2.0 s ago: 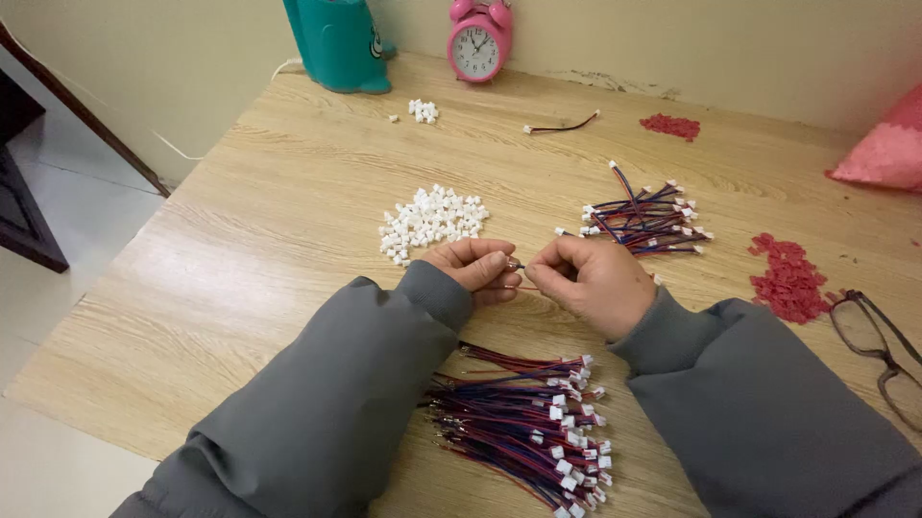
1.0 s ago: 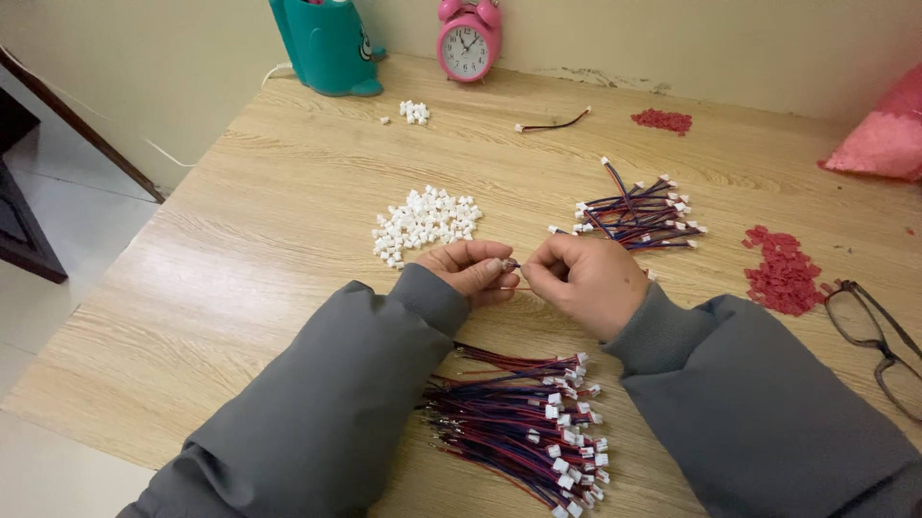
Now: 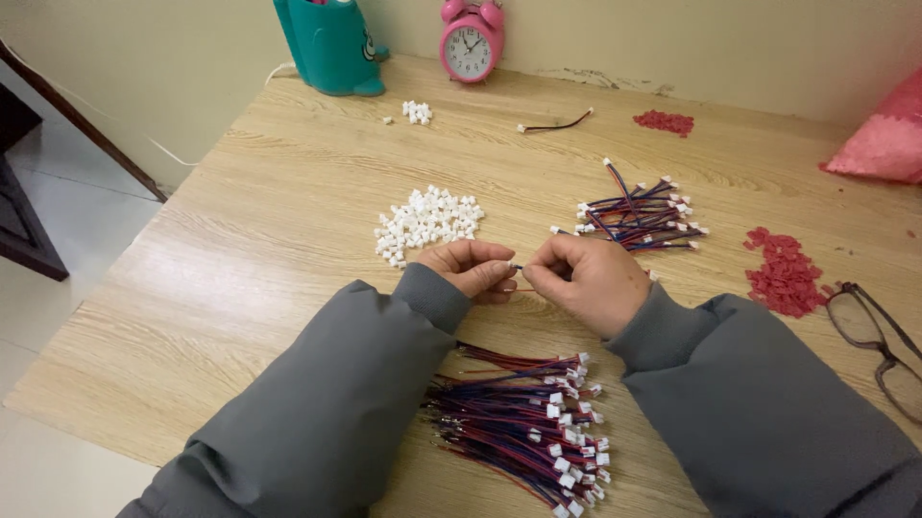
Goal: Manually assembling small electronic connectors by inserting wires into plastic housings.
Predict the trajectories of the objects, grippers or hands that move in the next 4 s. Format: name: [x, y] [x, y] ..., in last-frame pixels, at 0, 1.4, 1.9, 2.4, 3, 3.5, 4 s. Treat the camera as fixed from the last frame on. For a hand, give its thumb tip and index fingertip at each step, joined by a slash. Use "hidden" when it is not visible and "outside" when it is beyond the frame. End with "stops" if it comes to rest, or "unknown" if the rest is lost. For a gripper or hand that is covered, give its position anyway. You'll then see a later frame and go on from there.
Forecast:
red, blue and black wire lead: [536, 276] [534, 275] [534, 277] [543, 268] [532, 258] [537, 260] [538, 263]
right hand: [533, 273]/[531, 274] [532, 272]/[531, 273] [530, 275]/[529, 273] [518, 268]/[512, 258] [510, 275]/[517, 275] [526, 259]/[532, 265] [522, 256]/[527, 268]

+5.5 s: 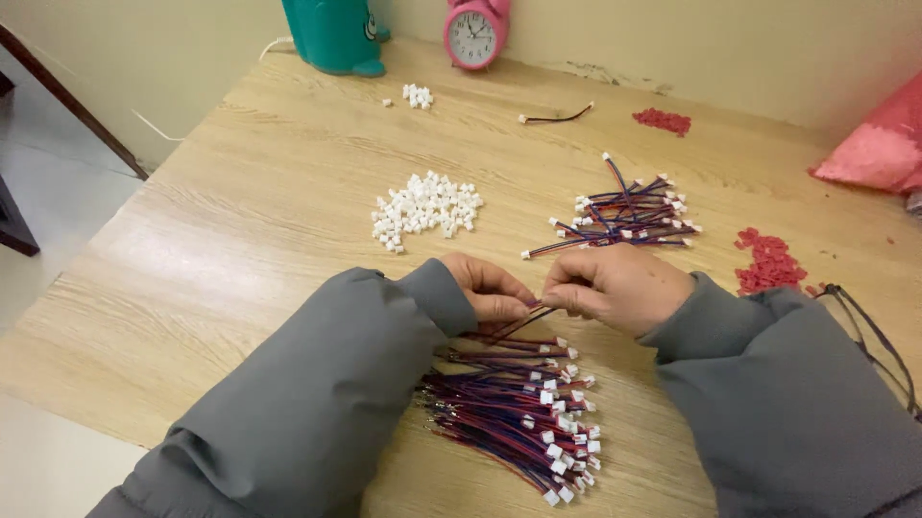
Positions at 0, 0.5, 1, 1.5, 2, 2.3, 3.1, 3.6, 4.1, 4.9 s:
red, blue and black wire lead: [524, 319] [533, 307] [536, 302] [520, 259] [504, 271] [530, 244] [537, 257] [533, 260] [532, 259] [543, 253]
left hand: [526, 309]/[527, 299] [508, 303]/[511, 299] [491, 326]/[488, 318] [508, 247]/[503, 219] [524, 274]/[527, 271] [485, 247]/[488, 242] [507, 250]/[510, 251] [516, 257]/[512, 253] [525, 254]/[517, 254] [517, 247]/[514, 242]
right hand: [545, 296]/[552, 300] [560, 312]/[546, 292] [582, 288]/[571, 281] [559, 277]/[548, 247] [545, 272]/[534, 253] [599, 242]/[591, 215] [542, 257]/[541, 263] [535, 255]/[533, 270] [533, 255]/[533, 269] [538, 250]/[538, 258]

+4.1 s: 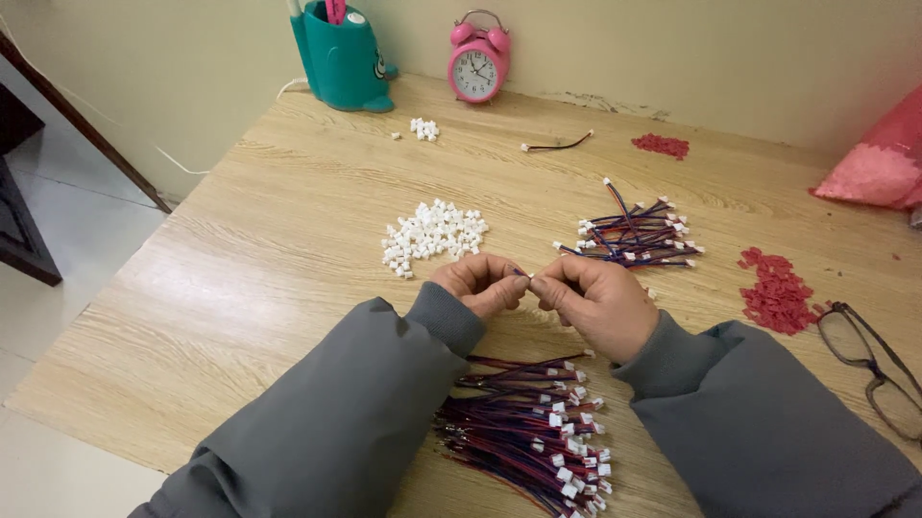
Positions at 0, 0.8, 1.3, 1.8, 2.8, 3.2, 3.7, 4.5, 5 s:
left hand: [529, 277]/[521, 278] [521, 271]/[518, 266] [519, 269]/[521, 265] [514, 268]/[518, 266] [517, 275]/[520, 264] [510, 273]/[514, 269] [515, 273]/[517, 269] stops
right hand: [537, 278]/[537, 292] [541, 273]/[541, 282] [538, 277]/[538, 280] [543, 272]/[541, 271] [547, 282]/[542, 279] [539, 273]/[536, 269] [534, 280]/[530, 277] stops

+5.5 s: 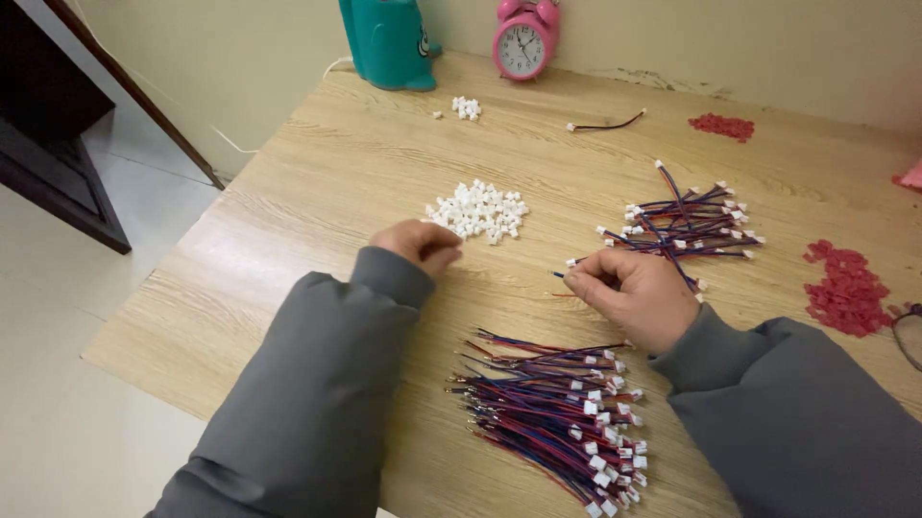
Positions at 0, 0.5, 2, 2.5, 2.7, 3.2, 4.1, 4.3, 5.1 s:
red, blue and black wire lead: [582, 283] [583, 285] [542, 226] [547, 228] [547, 228] [545, 229] [544, 235] [543, 235] [557, 220]
left hand: [456, 252]/[456, 239] [458, 259]/[457, 253] [500, 207]/[513, 203] [500, 207]/[513, 207] [501, 208]/[514, 206] [502, 209]/[514, 208] [511, 218]/[518, 215] [510, 217]/[519, 216] [498, 210]/[509, 211]
right hand: [579, 282]/[575, 283] [579, 280]/[574, 283] [534, 224]/[531, 225] [536, 227]/[532, 226] [536, 229]/[534, 226] [532, 227]/[535, 228] [534, 235]/[534, 234] [537, 231]/[535, 233] [515, 233]/[517, 232]

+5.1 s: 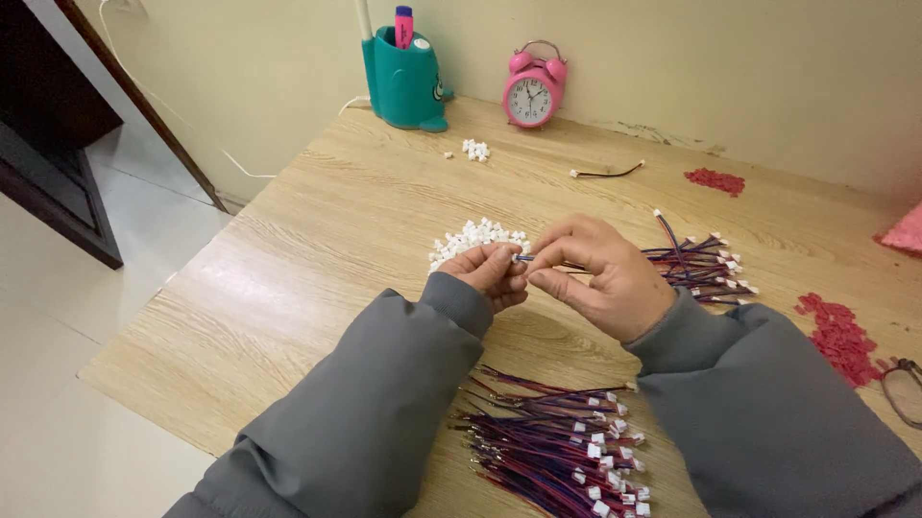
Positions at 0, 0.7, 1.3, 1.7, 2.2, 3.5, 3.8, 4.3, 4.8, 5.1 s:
small white connector housing: [517, 258] [519, 260] [520, 260] [519, 260] [520, 263] [519, 264] [521, 263] [524, 267] [523, 266] [540, 268]
left hand: [506, 250]/[516, 251] [511, 252]/[521, 253] [512, 252]/[521, 252] [510, 252]/[518, 252] [513, 256]/[520, 254] [512, 256]/[521, 256] [514, 257]/[523, 258] [519, 259]/[525, 260] [516, 258]/[524, 257] [522, 263]/[528, 262]
right hand: [528, 277]/[530, 276] [542, 262]/[548, 269] [541, 259]/[548, 267] [541, 261]/[546, 273] [542, 261]/[545, 276] [543, 268]/[548, 274] [545, 268]/[550, 274] [539, 268]/[544, 279] stops

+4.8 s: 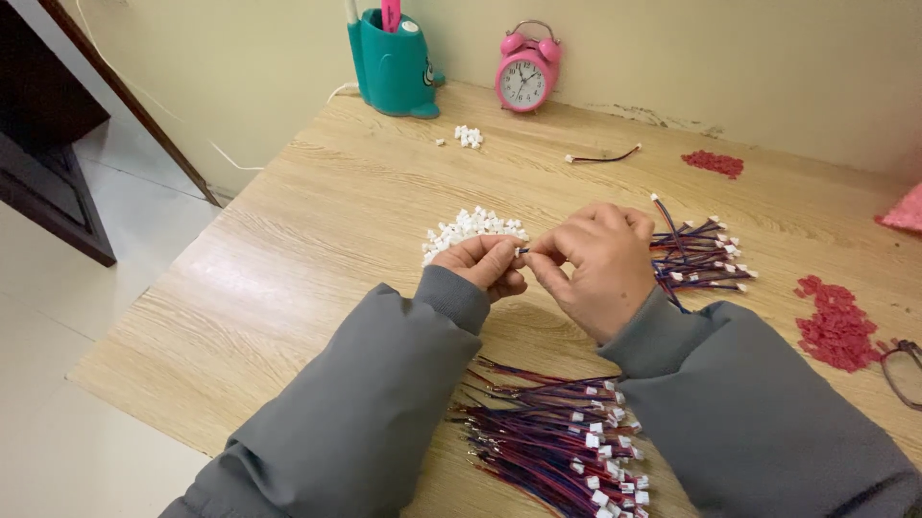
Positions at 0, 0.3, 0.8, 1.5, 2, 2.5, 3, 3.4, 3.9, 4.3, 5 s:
red, blue and black wire lead: [547, 253] [549, 258] [595, 255] [597, 260] [597, 260] [597, 260] [597, 260] [597, 260] hidden hidden hidden
small white connector housing: [519, 252] [536, 254] [566, 257] [564, 259] [564, 259] [564, 259] [564, 259] [564, 259] hidden hidden hidden
red, blue and black wire lead: [560, 380] [560, 380] [560, 380] [603, 356] [591, 321] [557, 304] [548, 274] [539, 278] [530, 270] [534, 268] [552, 278]
left hand: [511, 244]/[519, 243] [517, 249]/[524, 248] [518, 262]/[520, 249] [529, 397]/[557, 343] [576, 314]/[573, 287] [558, 290]/[561, 287] [521, 272]/[522, 263] [518, 275]/[519, 269] [520, 266]/[519, 261] [515, 259]/[516, 261] [495, 249]/[497, 243]
right hand: [533, 252]/[536, 259] [530, 254]/[536, 258] [601, 258]/[605, 245] [657, 337]/[664, 328] [610, 307]/[620, 304] [572, 290]/[567, 273] [607, 271]/[606, 241] [582, 264]/[580, 248] [545, 265]/[544, 266] [543, 264]/[540, 267] [537, 267]/[538, 269]

